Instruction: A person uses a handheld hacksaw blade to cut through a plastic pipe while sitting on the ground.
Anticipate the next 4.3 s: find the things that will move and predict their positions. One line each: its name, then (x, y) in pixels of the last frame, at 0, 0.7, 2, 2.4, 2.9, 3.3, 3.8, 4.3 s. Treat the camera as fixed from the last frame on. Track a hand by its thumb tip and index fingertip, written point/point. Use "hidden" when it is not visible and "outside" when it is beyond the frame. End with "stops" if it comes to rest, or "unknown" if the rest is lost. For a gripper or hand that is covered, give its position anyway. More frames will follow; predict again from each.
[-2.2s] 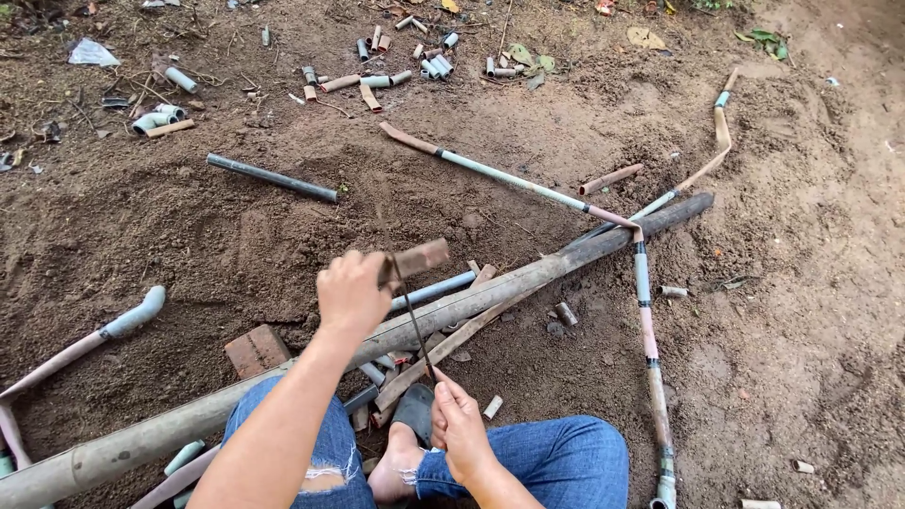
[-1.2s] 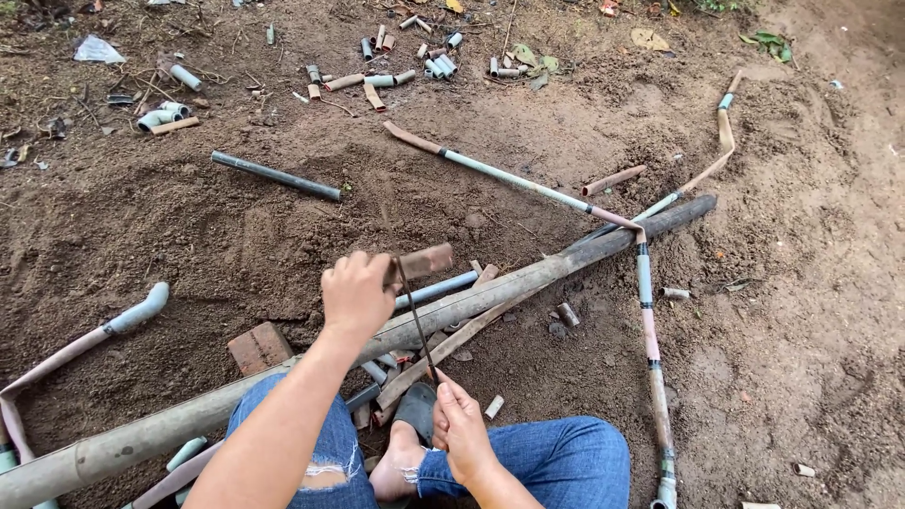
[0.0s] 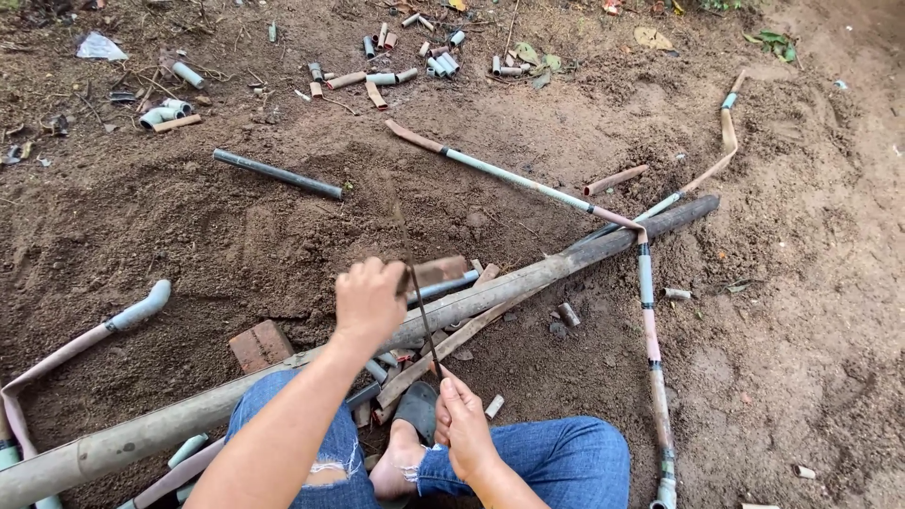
hacksaw blade: (421, 303) (427, 301) (415, 304) (406, 306) (405, 306) (408, 305) (433, 294) (403, 307)
flattened brown plastic pipe piece: (419, 276) (420, 273) (394, 259) (382, 259) (384, 262) (388, 256) (376, 255) (387, 272)
left hand: (400, 285)/(392, 277) (403, 287)/(395, 272) (384, 268)/(373, 270) (375, 268)/(361, 270) (382, 274)/(366, 287) (373, 260)/(372, 269) (355, 246)/(373, 285) (368, 257)/(361, 301)
right hand: (448, 380)/(430, 366) (453, 378)/(435, 365) (448, 383)/(432, 370) (444, 385)/(426, 373) (442, 385)/(421, 380) (445, 382)/(424, 378) (461, 382)/(438, 374) (444, 391)/(426, 386)

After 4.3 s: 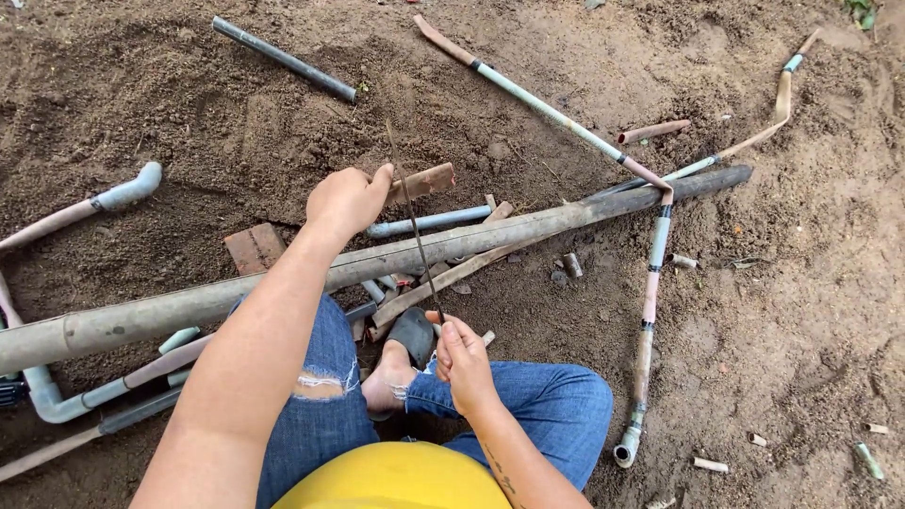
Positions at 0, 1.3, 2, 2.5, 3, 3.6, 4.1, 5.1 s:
flattened brown plastic pipe piece: (404, 188) (407, 192) (408, 192) (410, 190) (413, 196) (418, 201) (412, 194) (422, 204)

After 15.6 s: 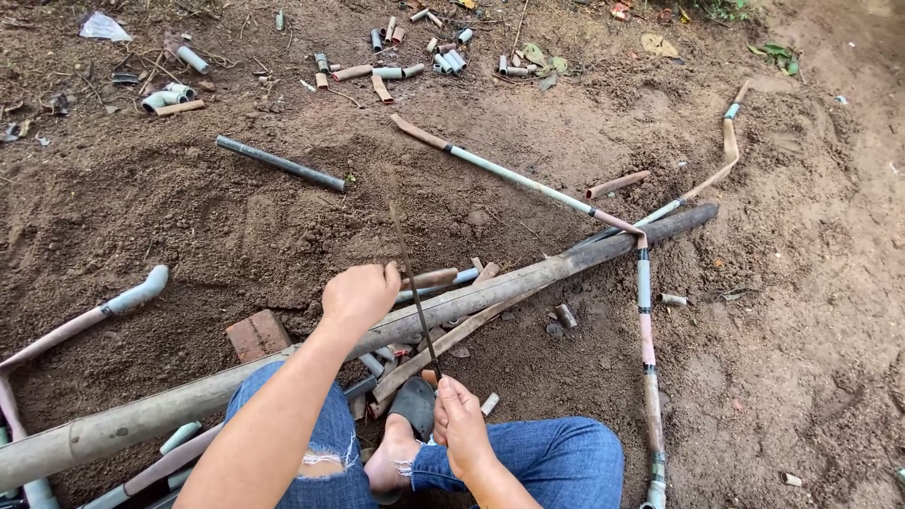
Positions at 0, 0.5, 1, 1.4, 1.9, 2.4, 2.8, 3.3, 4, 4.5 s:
flattened brown plastic pipe piece: (410, 283) (420, 289) (416, 285) (422, 294) (412, 280) (422, 294) (415, 285) (423, 298) (422, 295) (418, 292)
left hand: (388, 266)/(375, 299) (401, 267)/(386, 307) (396, 270)/(382, 299) (403, 279)/(387, 306) (388, 265)/(375, 294) (404, 277)/(388, 309) (393, 268)/(380, 299) (406, 282)/(388, 309) (404, 273)/(388, 310) (398, 273)/(382, 308)

